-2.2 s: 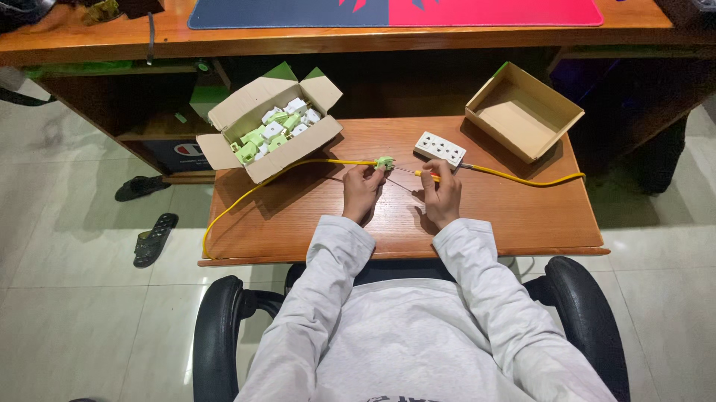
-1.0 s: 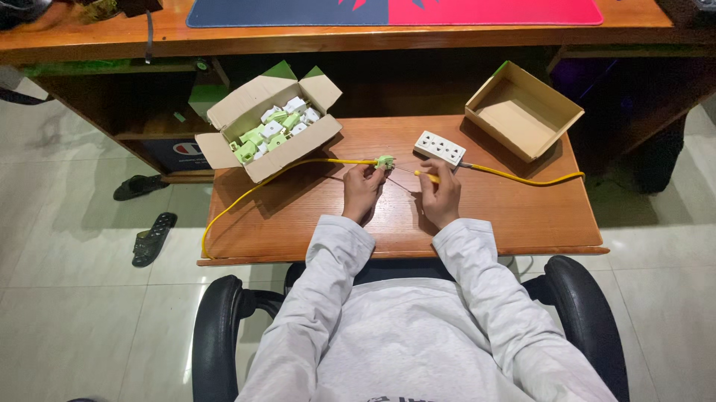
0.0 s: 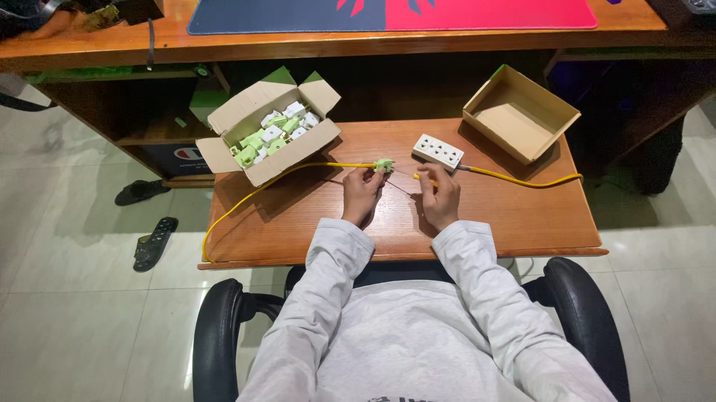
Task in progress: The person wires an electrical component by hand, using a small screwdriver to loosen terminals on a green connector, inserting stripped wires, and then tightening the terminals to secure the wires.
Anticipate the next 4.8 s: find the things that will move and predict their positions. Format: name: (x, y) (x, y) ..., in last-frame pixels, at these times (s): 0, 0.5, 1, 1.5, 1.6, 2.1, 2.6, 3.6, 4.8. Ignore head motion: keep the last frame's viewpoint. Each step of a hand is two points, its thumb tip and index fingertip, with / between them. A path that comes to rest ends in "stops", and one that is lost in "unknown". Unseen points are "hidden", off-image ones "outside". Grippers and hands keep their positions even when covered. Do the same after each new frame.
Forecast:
orange-handled screwdriver: (417, 175) (418, 175) (418, 176) (418, 174) (418, 174) (417, 176) (416, 173) (400, 151) (403, 145)
yellow cable: (268, 183) (269, 183) (269, 183) (270, 182) (270, 182) (270, 183) (271, 181) (266, 182) (290, 190)
left hand: (382, 169)/(383, 172) (382, 169)/(383, 172) (382, 169)/(382, 171) (382, 170)/(382, 172) (383, 169)/(383, 172) (381, 170)/(382, 172) (380, 168)/(379, 161) (380, 175)/(379, 183) (274, 207)/(283, 195)
right hand: (420, 171)/(417, 168) (417, 175)/(423, 163) (424, 168)/(422, 163) (420, 176)/(421, 163) (416, 176)/(421, 162) (422, 172)/(419, 167) (423, 170)/(419, 169) (382, 175)/(381, 160) (392, 164)/(390, 148)

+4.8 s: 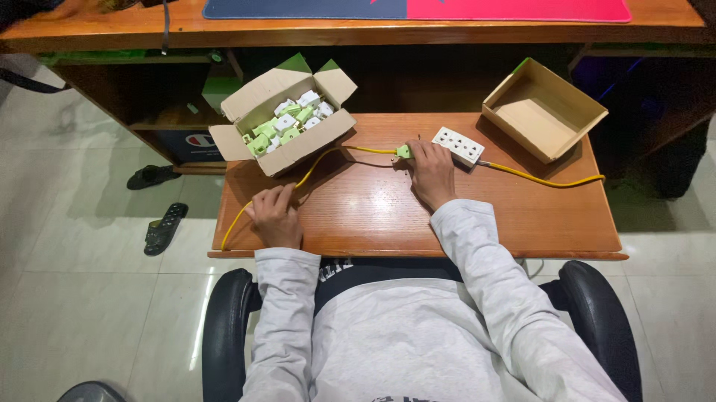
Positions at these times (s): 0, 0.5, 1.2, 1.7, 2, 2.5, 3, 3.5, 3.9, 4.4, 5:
orange-handled screwdriver: (420, 140) (423, 139) (424, 138) (424, 137) (426, 137) (428, 138) (427, 140) (425, 138) (426, 139) (421, 157) (416, 166)
yellow cable: (302, 181) (299, 196) (301, 186) (304, 187) (297, 181) (283, 176) (277, 180) stops
left hand: (286, 198)/(295, 186) (268, 216)/(277, 197) (213, 231)/(215, 228) (208, 229)/(209, 225) (228, 228)/(225, 221) (368, 201)/(373, 186) (394, 164)/(393, 149) (391, 160)/(385, 135) (400, 162)/(398, 156) (389, 151)/(391, 146) (391, 149)/(391, 142)
right hand: (407, 158)/(406, 142) (410, 159)/(410, 143) (406, 161)/(407, 145) (407, 160)/(407, 146) (407, 161)/(407, 146) (402, 164)/(398, 147) (403, 160)/(398, 144) (406, 162)/(404, 143) (407, 158)/(402, 147) (421, 170)/(423, 153) (417, 161)/(418, 165)

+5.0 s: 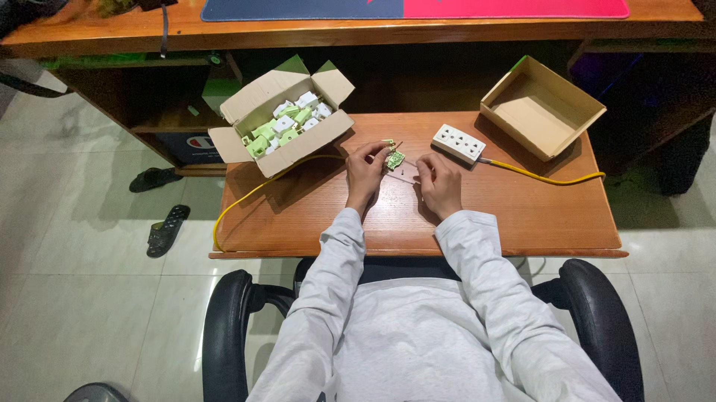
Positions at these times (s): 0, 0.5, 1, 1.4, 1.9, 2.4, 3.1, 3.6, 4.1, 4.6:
right hand: (415, 161)/(417, 164) (411, 163)/(412, 164) (411, 163)/(412, 164) (410, 164)/(411, 164) (418, 160)/(415, 161) (422, 161)/(422, 165) (417, 166)/(421, 167) (436, 161)/(430, 163) (427, 163)/(422, 167) (419, 172)/(422, 167)

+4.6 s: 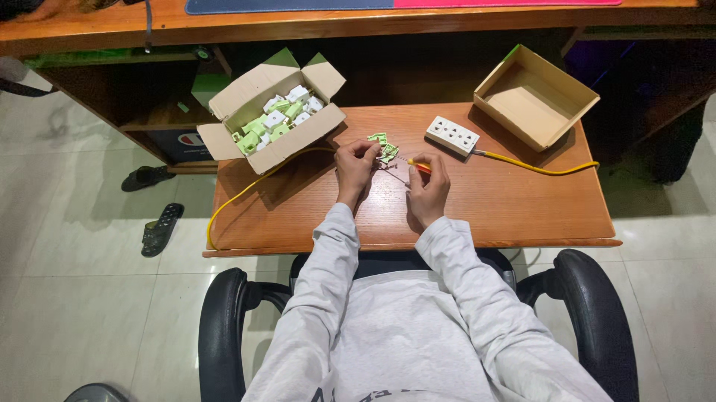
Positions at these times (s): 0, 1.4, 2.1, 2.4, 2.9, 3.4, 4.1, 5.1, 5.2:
left hand: (380, 145)/(381, 144) (379, 145)/(380, 144) (377, 140)/(379, 125) (387, 145)/(387, 140) (382, 143)/(378, 140) stops
right hand: (412, 165)/(414, 160) (417, 159)/(412, 159) (426, 154)/(422, 148) (427, 155)/(421, 150) (426, 156)/(418, 151) (421, 161)/(411, 157) (418, 164)/(409, 160) (405, 171)/(407, 163) (412, 170)/(409, 170)

